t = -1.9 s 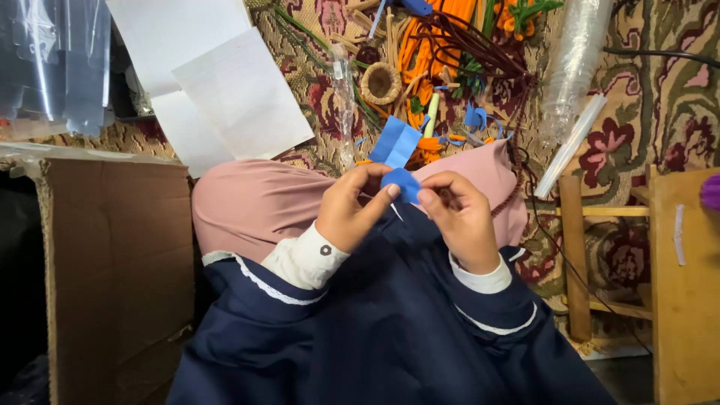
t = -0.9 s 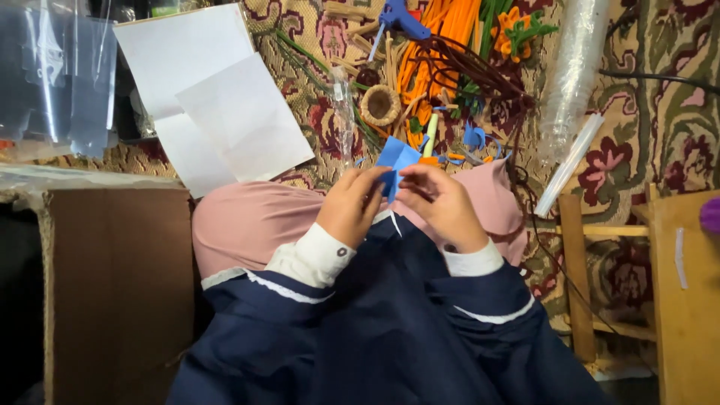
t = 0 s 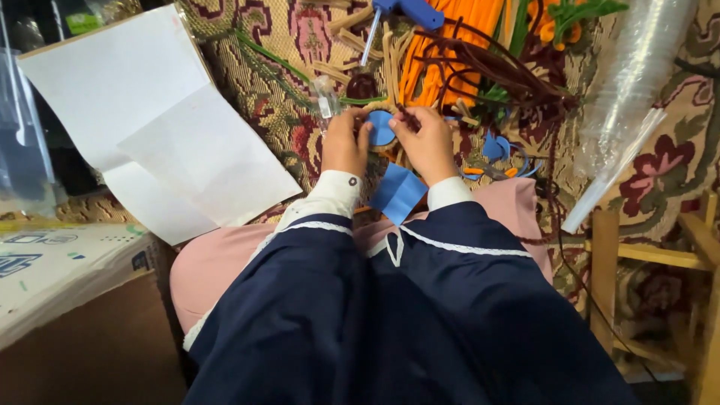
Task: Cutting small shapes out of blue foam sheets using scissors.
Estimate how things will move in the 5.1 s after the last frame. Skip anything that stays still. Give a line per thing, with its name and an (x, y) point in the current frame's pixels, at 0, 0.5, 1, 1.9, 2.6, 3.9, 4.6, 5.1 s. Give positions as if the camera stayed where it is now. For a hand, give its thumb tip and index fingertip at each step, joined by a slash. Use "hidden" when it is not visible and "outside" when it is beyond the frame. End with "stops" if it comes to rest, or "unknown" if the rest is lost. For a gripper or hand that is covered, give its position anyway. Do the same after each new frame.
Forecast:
small blue foam circle: (380, 127) (381, 120) (308, 131) (310, 202) (354, 204) (365, 216) (408, 270) (402, 262)
dark brown pipe cleaner: hidden hidden (499, 250) (501, 211) (474, 229) stops
black-handled scissors: hidden hidden hidden hidden hidden (565, 274) (453, 249) (444, 242)
left hand: (371, 126)/(364, 115) (374, 121)/(368, 106) (291, 134)/(290, 112) (299, 202)/(295, 181) (343, 208)/(342, 182) (356, 218)/(358, 193) (399, 269)/(406, 248) (404, 278)/(402, 243)
right hand: (388, 124)/(397, 118) (388, 120)/(397, 115) (354, 189)/(355, 183) (395, 241)/(398, 241) (527, 201)/(574, 161) (577, 306)/(588, 292) (419, 280)/(436, 246) (410, 271)/(426, 238)

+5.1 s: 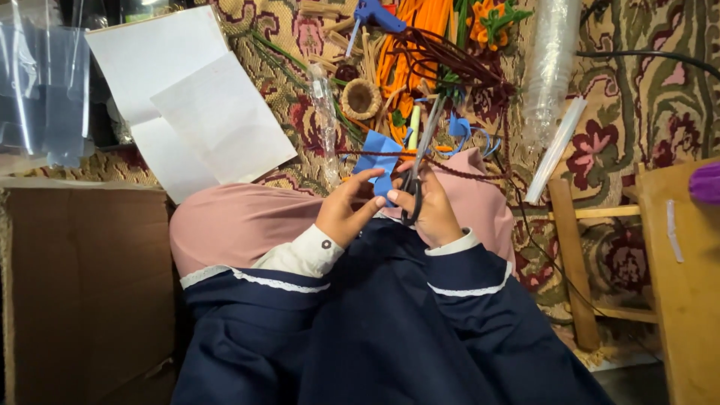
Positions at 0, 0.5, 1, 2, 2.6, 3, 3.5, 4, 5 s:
small blue foam circle: (384, 188) (375, 185) (380, 190) (377, 189) (372, 183) (369, 181) (353, 158) (357, 156) (360, 159)
black-handled scissors: (417, 169) (402, 191) (414, 173) (415, 171) (407, 170) (397, 176) (386, 187) stops
left hand: (386, 202)/(383, 171) (375, 200)/(369, 164) (379, 194)/(375, 181) (379, 192)/(377, 186) (373, 189)/(371, 181) (367, 186)/(370, 180) (351, 162)/(356, 156) (355, 159)/(361, 151) (363, 162)/(366, 160)
right hand: (390, 193)/(404, 169) (378, 202)/(393, 175) (386, 195)/(401, 174) (389, 189)/(404, 171) (377, 194)/(391, 174) (374, 195)/(387, 174) (368, 214)/(376, 186) (369, 220)/(376, 194) (365, 214)/(379, 184)

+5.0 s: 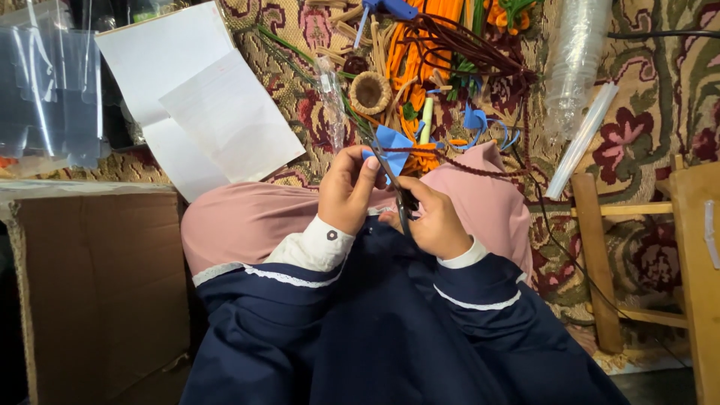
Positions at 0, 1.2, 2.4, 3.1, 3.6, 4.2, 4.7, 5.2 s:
right hand: (375, 215)/(390, 183) (385, 218)/(393, 190) (384, 221)/(393, 193) (384, 216)/(394, 189) (384, 219)/(393, 190) (385, 217)/(394, 190) (388, 214)/(397, 186) (392, 213)/(400, 189)

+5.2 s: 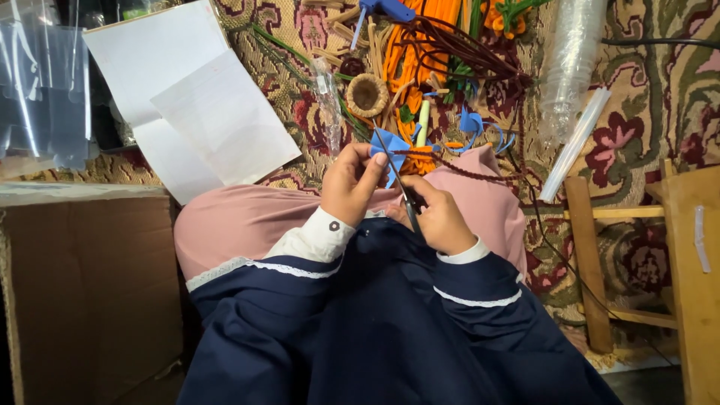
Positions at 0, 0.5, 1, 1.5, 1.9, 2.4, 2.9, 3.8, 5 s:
small blue foam circle: (379, 152) (380, 153) (343, 126) hidden hidden hidden hidden (349, 121) (349, 121)
square blue foam sheet: (391, 153) (391, 153) (391, 153) (379, 127) (336, 99) (356, 106) (429, 85) (422, 98) (437, 111)
black-handled scissors: (399, 182) (400, 183) (472, 138) (445, 109) (445, 109) hidden hidden hidden hidden
small tan woven pot: (367, 96) (367, 96) (367, 96) (367, 96) (367, 96) (367, 96) (371, 93) (418, 136) (425, 146)
left hand: (381, 158)/(380, 159) (383, 158)/(381, 157) (359, 141)/(349, 118) (365, 127)/(358, 125) (320, 106)/(311, 103) (361, 116)/(344, 106) (386, 125)/(373, 96) (387, 119)/(402, 104) (435, 170)/(401, 125)
right hand: (389, 213)/(397, 189) (389, 214)/(397, 186) (439, 170)/(465, 137) (455, 130)/(460, 108) (462, 121)/(464, 104) (407, 98)/(396, 99) (443, 88)/(437, 97) (460, 124)/(435, 115) (459, 151)/(433, 129)

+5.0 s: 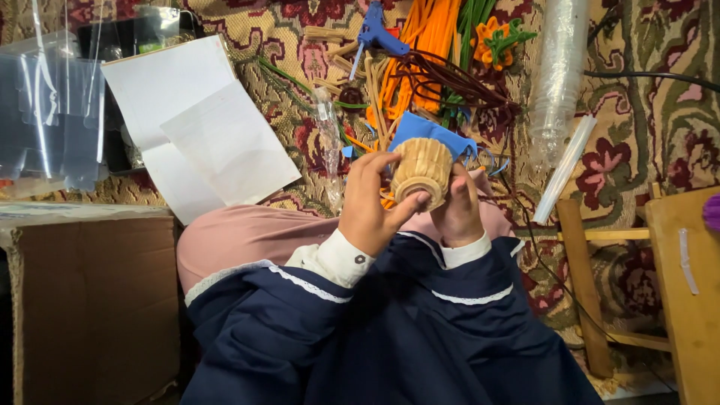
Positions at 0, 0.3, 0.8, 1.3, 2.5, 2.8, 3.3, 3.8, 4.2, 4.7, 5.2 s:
square blue foam sheet: (430, 142) (430, 144) (426, 146) (428, 144) (424, 143) (437, 148) (417, 166) (422, 220) (424, 232) (425, 265) (422, 239)
small tan woven pot: (421, 173) (421, 178) (414, 177) (416, 177) (413, 174) (372, 155) (359, 154) stops
left hand: (429, 196)/(397, 154) (428, 203)/(379, 131) (425, 205)/(387, 137) (425, 204)/(389, 136) (419, 196)/(387, 136) (370, 156)/(354, 131) (408, 171)/(397, 141) (404, 209)/(418, 201) (395, 223)/(408, 208) (400, 249)/(422, 245) (385, 224)/(402, 191)
right hand: (454, 178)/(429, 157) (458, 172)/(435, 158) (484, 162)/(427, 155) (456, 172)/(434, 170) (450, 160)/(436, 171) (458, 151)/(451, 161) (436, 155)/(442, 186) (432, 211)/(433, 201) (492, 257)/(438, 194) (432, 251)/(426, 235) (430, 235)/(431, 220)

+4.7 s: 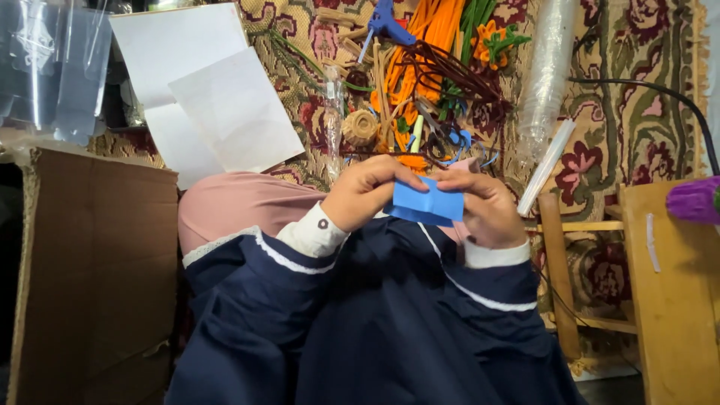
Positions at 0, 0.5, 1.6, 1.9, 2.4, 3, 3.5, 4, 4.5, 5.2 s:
square blue foam sheet: (428, 201) (424, 183) (420, 177) (418, 184) (424, 204) (421, 187) (421, 181) (425, 173) stops
left hand: (405, 186)/(427, 181) (394, 158)/(412, 130) (413, 188)/(405, 163) (407, 186)/(405, 173) (405, 192)/(420, 186) (397, 184)/(423, 180) (389, 170)/(422, 155) (414, 177)/(413, 162) (421, 177)/(422, 153) (423, 181)/(427, 139)
right hand: (434, 191)/(429, 178) (431, 179)/(433, 169) (427, 176)/(436, 180) (428, 187)/(434, 167) (440, 197)/(442, 189) (428, 193)/(429, 162) (432, 184)/(428, 177) (429, 184)/(434, 176) (430, 178)/(425, 182) (431, 173)/(427, 169)

